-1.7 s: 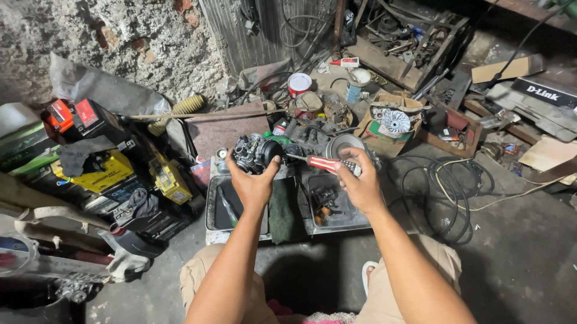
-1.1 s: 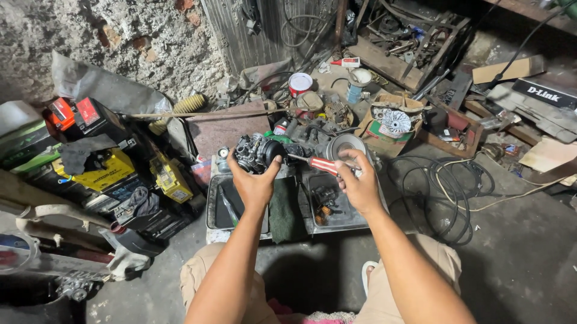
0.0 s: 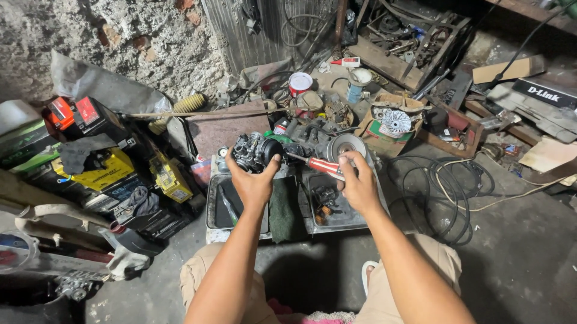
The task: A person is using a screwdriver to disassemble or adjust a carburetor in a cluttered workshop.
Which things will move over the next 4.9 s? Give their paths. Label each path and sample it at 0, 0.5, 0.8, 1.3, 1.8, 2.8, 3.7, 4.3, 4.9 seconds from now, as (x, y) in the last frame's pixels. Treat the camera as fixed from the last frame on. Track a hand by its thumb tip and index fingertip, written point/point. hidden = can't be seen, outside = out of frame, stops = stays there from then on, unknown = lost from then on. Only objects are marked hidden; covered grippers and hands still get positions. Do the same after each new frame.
right hand: (341, 160)/(338, 160) (346, 159)/(339, 160) (338, 166)/(343, 157) (344, 158)/(339, 157) (350, 156)/(341, 154) (344, 157)/(336, 157) (345, 158)/(339, 157) (339, 162)/(345, 149) (337, 165)/(344, 151)

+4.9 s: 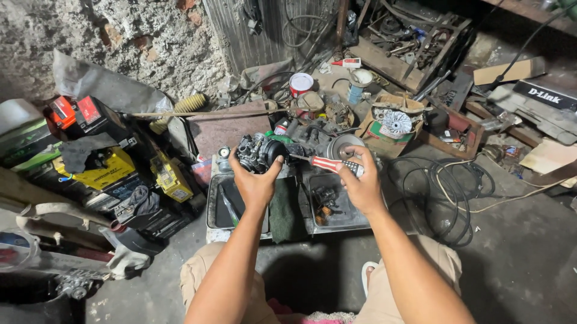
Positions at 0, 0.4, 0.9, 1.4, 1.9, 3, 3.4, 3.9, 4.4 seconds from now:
stars-and-stripes handled screwdriver: (327, 164) (328, 164) (327, 164) (326, 165) (325, 164) (325, 165) (324, 164) (319, 177) (321, 175)
left hand: (278, 159)/(236, 146) (278, 159)/(236, 147) (279, 159)/(236, 147) (278, 158)/(235, 148) (280, 159)/(236, 148) (278, 158)/(236, 147) (277, 157)/(234, 148) (277, 156)/(242, 154) (269, 157)/(248, 159)
right hand: (338, 165)/(345, 151) (340, 164)/(347, 151) (338, 163)/(346, 149) (340, 163)/(346, 151) (340, 163)/(346, 150) (337, 166)/(341, 156) (327, 171)/(334, 159) (323, 188)/(320, 169) (323, 185)/(319, 169)

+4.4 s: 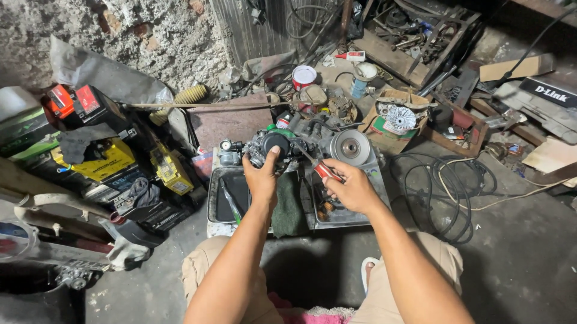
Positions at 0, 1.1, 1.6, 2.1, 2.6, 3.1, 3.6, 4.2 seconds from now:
metal carburetor: (268, 150) (286, 154) (288, 156) (286, 154) (283, 153) (288, 157) (292, 157) (293, 157)
stars-and-stripes handled screwdriver: (325, 171) (324, 165) (323, 168) (335, 164) (331, 182) (314, 173) (331, 161) (343, 162)
round black carburetor cap: (276, 147) (294, 156) (298, 158) (295, 156) (293, 154) (303, 159) (318, 153) (329, 157)
left hand: (272, 151)/(250, 153) (288, 159)/(270, 157) (294, 159)/(270, 158) (291, 159)/(273, 159) (286, 157)/(270, 160) (301, 160)/(280, 160) (286, 159)/(278, 162) (298, 162)/(280, 164)
right hand: (327, 181)/(323, 165) (314, 165)/(316, 157) (316, 165)/(318, 159) (329, 170)/(334, 174) (325, 191)/(336, 195) (303, 178)/(307, 148) (310, 166)/(326, 138) (323, 163)/(328, 146)

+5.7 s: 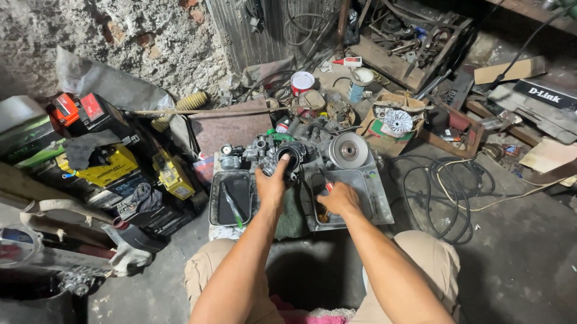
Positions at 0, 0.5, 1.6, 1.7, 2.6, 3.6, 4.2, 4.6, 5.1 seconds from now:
metal carburetor: (283, 159) (290, 161) (284, 158) (284, 158) (295, 149) (295, 147) (286, 145) (299, 157) (304, 160)
stars-and-stripes handled screwdriver: (329, 186) (326, 170) (343, 177) (342, 179) (326, 168) (327, 167) (325, 171) (342, 159) (339, 157)
left hand: (284, 160)/(267, 168) (271, 160)/(267, 164) (267, 155)/(263, 163) (267, 155)/(268, 161) (301, 162)/(280, 144) (301, 160)/(280, 150) (301, 162)/(265, 138) (304, 178)/(289, 140) (304, 182)/(302, 144)
right hand: (316, 199)/(333, 195) (311, 169)/(311, 162) (341, 184)/(348, 183) (341, 188)/(348, 186) (308, 162)/(314, 164) (313, 151)/(316, 157) (312, 158)/(314, 153) (328, 146)/(325, 154) (320, 152)/(322, 160)

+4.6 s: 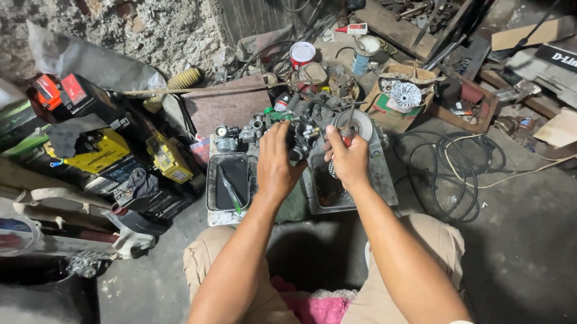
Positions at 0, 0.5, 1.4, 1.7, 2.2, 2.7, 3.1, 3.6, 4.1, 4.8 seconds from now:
metal carburetor: (298, 140) (304, 144) (294, 143) (282, 141) (269, 141) (267, 141) (262, 139) (256, 135) stops
stars-and-stripes handled screwdriver: (345, 142) (341, 140) (328, 155) (323, 149) (314, 155) (311, 158) (316, 166) (312, 162) (315, 157) (311, 147)
left hand: (304, 163)/(286, 122) (305, 167)/(300, 127) (277, 133)/(286, 135) (272, 130)/(269, 134) (247, 125)/(259, 132) (254, 125)/(261, 132) (263, 130)/(251, 133) (258, 130)/(243, 129) (261, 133)/(247, 136) (259, 131)/(243, 137)
right hand: (330, 128)/(327, 137) (321, 135)/(324, 143) (312, 143)/(314, 148) (310, 155)/(316, 146) (314, 159)/(313, 148) (312, 161)/(311, 151) (321, 162)/(315, 159) (320, 162)/(314, 158) (318, 164)/(318, 152) (334, 141)/(328, 142)

